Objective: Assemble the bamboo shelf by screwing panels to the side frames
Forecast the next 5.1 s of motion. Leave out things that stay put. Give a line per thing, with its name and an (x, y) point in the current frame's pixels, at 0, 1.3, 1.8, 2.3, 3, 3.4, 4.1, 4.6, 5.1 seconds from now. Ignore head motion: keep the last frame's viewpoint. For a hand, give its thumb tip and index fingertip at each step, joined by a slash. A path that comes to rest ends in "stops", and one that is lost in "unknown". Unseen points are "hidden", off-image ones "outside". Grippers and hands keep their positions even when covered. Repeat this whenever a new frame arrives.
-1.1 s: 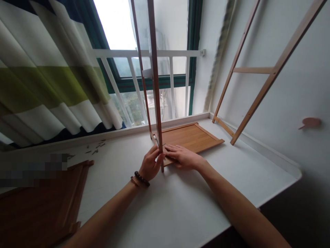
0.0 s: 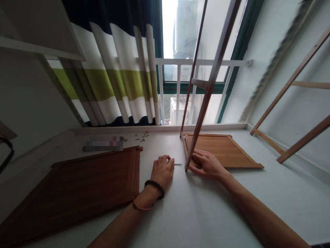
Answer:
bamboo ladder-shaped side frame: (200, 83) (210, 83) (211, 82) (221, 81) stops
bamboo shelf panel: (219, 151) (224, 146) (227, 147) (223, 147) (218, 150) stops
small dark screw: hidden hidden hidden (178, 129) (182, 132) stops
left hand: (173, 165)/(175, 161) (145, 141)/(143, 143) (145, 138)/(144, 141) (179, 125)/(177, 126) (183, 130)/(182, 131) (183, 132)/(183, 133) stops
right hand: (190, 169)/(188, 156) (195, 158)/(193, 149) (193, 158)/(193, 149) (207, 153)/(203, 149) (185, 127)/(187, 136) (185, 127)/(187, 135) (185, 127)/(187, 135) (185, 132)/(184, 135) (185, 134)/(183, 136)

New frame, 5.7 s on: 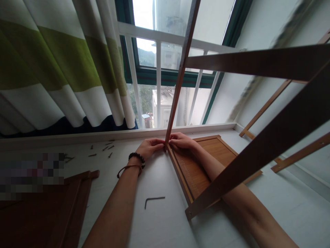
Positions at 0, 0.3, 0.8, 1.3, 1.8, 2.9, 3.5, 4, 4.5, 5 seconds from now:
bamboo shelf panel: (212, 167) (213, 166) (213, 167) (213, 168) (220, 174) (220, 173) (217, 173) stops
L-shaped hex key: (154, 198) (154, 198) (154, 198) (154, 198) (154, 198) (154, 150) (159, 148) (162, 148) stops
left hand: (166, 146)/(166, 142) (166, 146)/(166, 143) (166, 146)/(165, 144) (167, 146)/(165, 144) (161, 179)/(159, 174) (158, 151)/(154, 155) (160, 147)/(159, 149) (164, 148)/(162, 149) stops
right hand: (169, 143)/(167, 143) (169, 143)/(166, 144) (170, 136)/(172, 143) (169, 137)/(172, 144) (174, 145)/(174, 143) (171, 146)/(171, 150) stops

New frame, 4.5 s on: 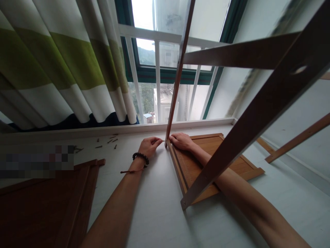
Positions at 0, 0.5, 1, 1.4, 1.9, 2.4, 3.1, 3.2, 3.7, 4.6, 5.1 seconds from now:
left hand: (164, 140)/(163, 142) (163, 140)/(162, 141) (165, 141)/(162, 144) (158, 143)/(155, 140) (157, 140)/(157, 143) (158, 140)/(154, 139) stops

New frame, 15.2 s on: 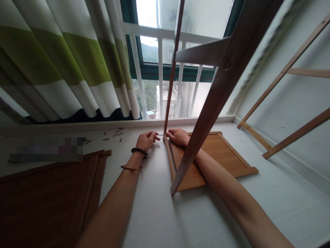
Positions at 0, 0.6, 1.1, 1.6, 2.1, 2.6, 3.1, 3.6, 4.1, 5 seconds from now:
bamboo shelf panel: (207, 158) (203, 169) (202, 173) stops
L-shaped hex key: (159, 135) (144, 147) (144, 150) (144, 149) (145, 149) (145, 149) (145, 149) (141, 151) (142, 150) (144, 150)
left hand: (158, 131)/(159, 135) (138, 140)/(145, 154) (137, 142)/(145, 150) (138, 142)/(142, 149) (141, 144)/(144, 148) (141, 144)/(144, 147) (136, 142)/(143, 149) (136, 144)/(135, 156) (137, 144)/(136, 152) (141, 148)/(140, 148)
right hand: (166, 132)/(167, 136) (154, 145)/(157, 148) (153, 146)/(156, 149) (153, 145)/(157, 147) (154, 146)/(156, 148) (154, 146)/(158, 148) (164, 142)/(168, 147) stops

